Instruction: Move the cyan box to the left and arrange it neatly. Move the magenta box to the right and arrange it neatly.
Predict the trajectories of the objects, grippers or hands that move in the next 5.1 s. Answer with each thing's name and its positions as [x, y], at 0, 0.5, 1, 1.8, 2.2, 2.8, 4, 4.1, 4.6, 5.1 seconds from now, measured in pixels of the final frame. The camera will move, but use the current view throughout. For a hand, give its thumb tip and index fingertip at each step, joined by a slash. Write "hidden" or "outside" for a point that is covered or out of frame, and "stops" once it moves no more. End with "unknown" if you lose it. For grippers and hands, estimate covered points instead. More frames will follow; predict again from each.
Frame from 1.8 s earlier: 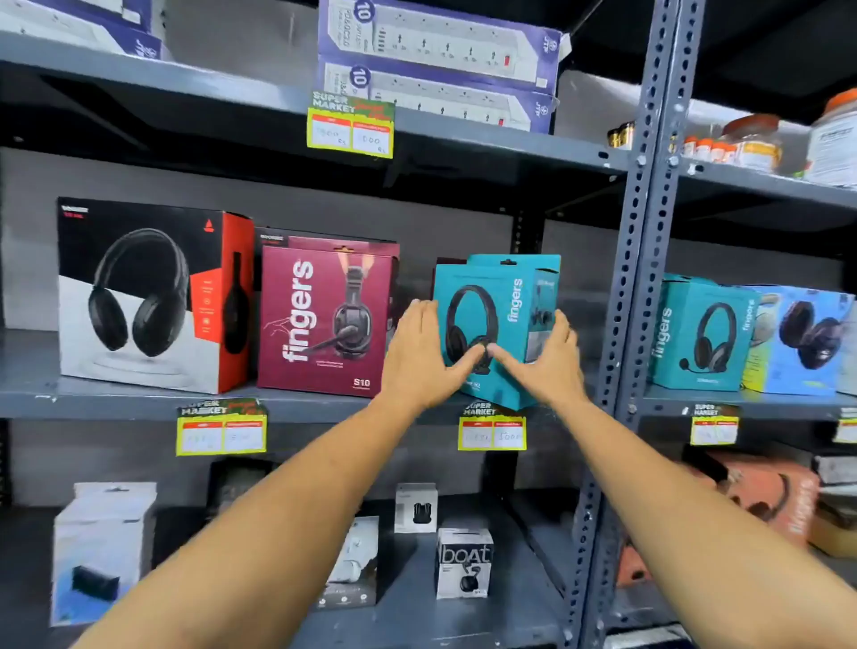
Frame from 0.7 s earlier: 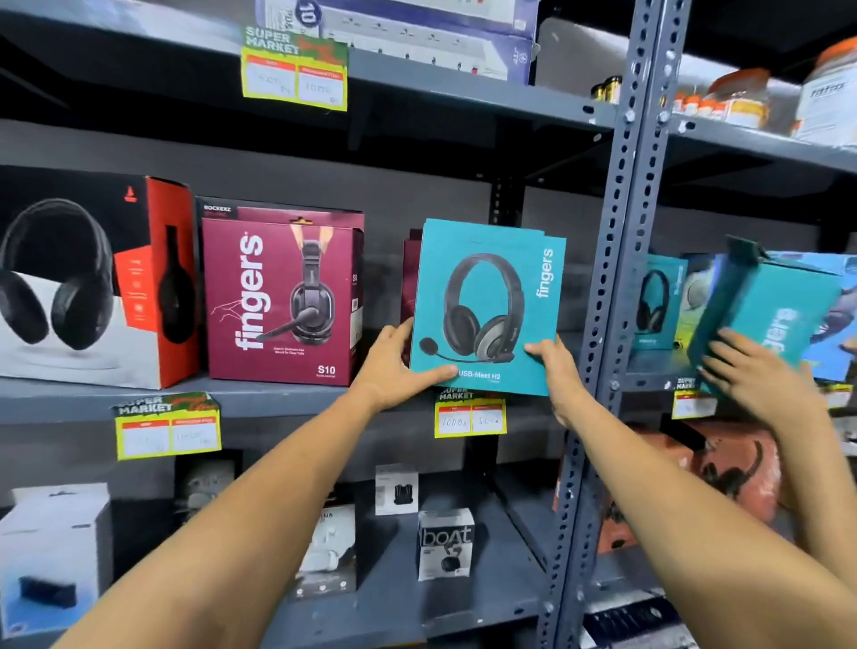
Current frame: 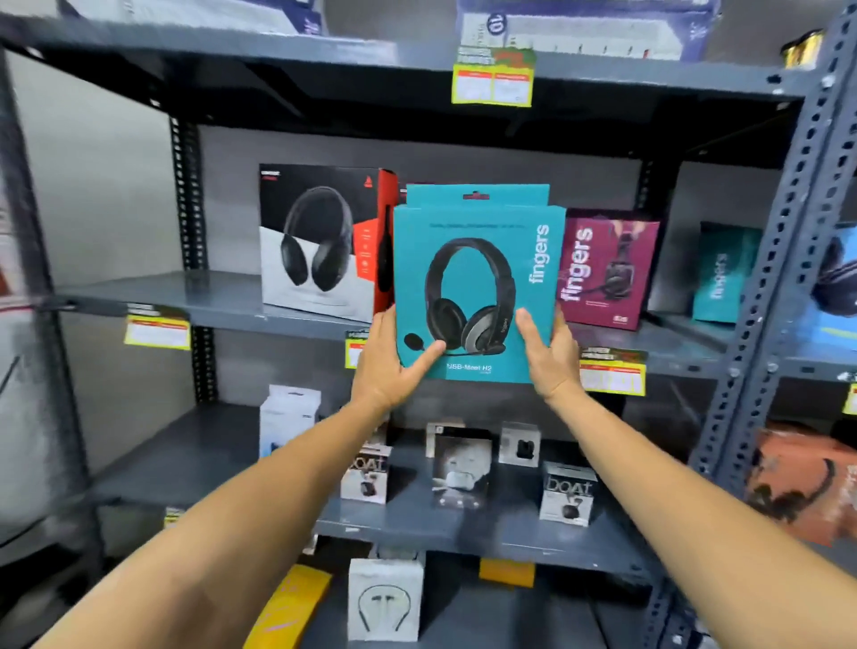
cyan Fingers headset box: [478, 286] [270, 243] [181, 223] [191, 237] stops
magenta Fingers S10 headset box: [607, 270] [607, 270] [607, 270] [607, 270] [607, 270] [454, 262] [614, 273] stops
left hand: [441, 339]/[412, 311] [213, 286]/[197, 272] [133, 258]/[114, 246] [151, 271]/[118, 279] [329, 309]/[312, 316] [440, 291]/[411, 272] [574, 317]/[552, 288] [573, 317]/[550, 286] [547, 314]/[538, 299] [382, 314]/[377, 311]
right hand: [517, 310]/[524, 295] [283, 265]/[309, 257] [182, 237]/[214, 242] [236, 274]/[249, 292] [392, 308]/[405, 330] [482, 278]/[517, 274] [650, 293]/[668, 290] [650, 293]/[669, 288] [648, 327]/[667, 339] [482, 346]/[507, 354]

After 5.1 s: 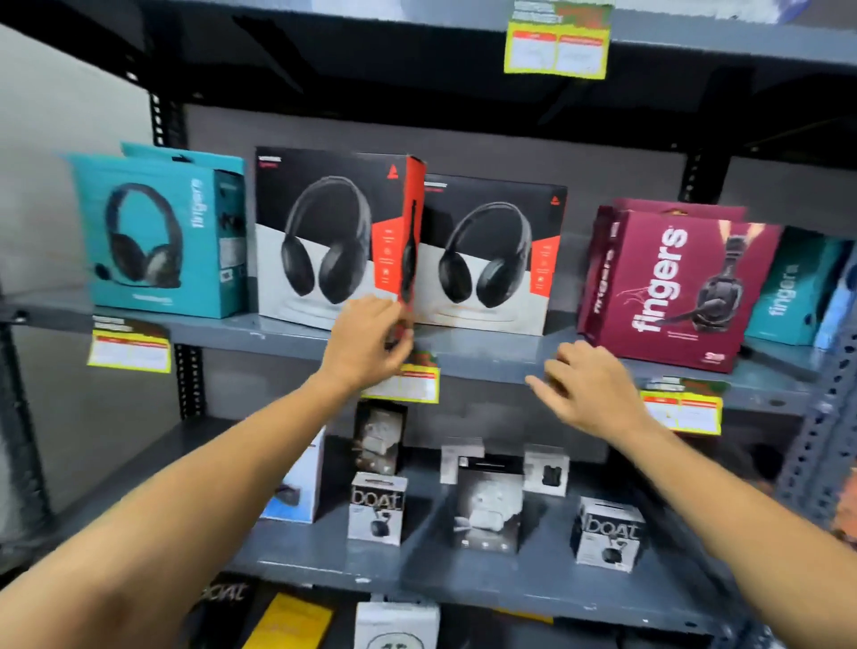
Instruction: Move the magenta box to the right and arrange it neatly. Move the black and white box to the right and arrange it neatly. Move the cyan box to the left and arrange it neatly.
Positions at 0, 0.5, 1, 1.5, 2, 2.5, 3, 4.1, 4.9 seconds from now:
cyan Fingers headset box: [158, 234] [158, 234] [158, 234] [158, 234] [158, 234] [158, 234] [158, 234] [316, 251] [323, 253]
black and white Rockerz headphone box: [336, 241] [340, 245] [346, 239] [407, 241] [504, 258] stops
left hand: [408, 335]/[402, 330] [322, 282]/[254, 248] [309, 280]/[261, 241] [356, 299]/[318, 250] [442, 309]/[414, 253] [409, 297]/[403, 281] [201, 303]/[201, 296] [266, 284]/[251, 266] [270, 297]/[273, 280]
right hand: [531, 375]/[561, 385] [370, 291]/[408, 277] [400, 275]/[406, 270] [460, 286]/[470, 266] [551, 306]/[558, 281] [543, 322]/[564, 329] [299, 306]/[318, 320] [278, 271]/[336, 270] [307, 281]/[332, 280]

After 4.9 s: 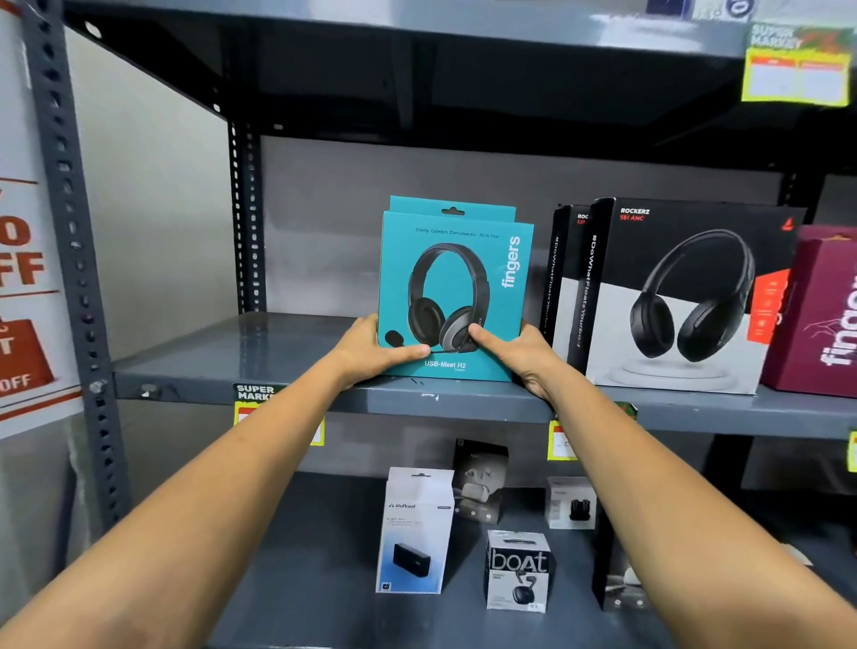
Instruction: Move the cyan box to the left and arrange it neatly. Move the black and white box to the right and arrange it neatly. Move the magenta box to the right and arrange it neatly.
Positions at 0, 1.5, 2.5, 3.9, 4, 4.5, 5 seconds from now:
cyan Fingers headset box: [454, 293] [411, 289] stops
magenta Fingers S10 headset box: [820, 312] [820, 312] [820, 312] [814, 311] [797, 312] stops
black and white Rockerz headphone box: [687, 296] [661, 295] [648, 296] stops
left hand: [431, 349]/[416, 327] [627, 370]/[565, 330] [600, 371]/[564, 339] [843, 348]/[752, 308] [816, 350]/[735, 314] outside/[779, 338] outside/[775, 337]
right hand: [467, 328]/[481, 324] [689, 340]/[684, 335] [687, 352]/[683, 338] outside outside outside/[856, 331] outside

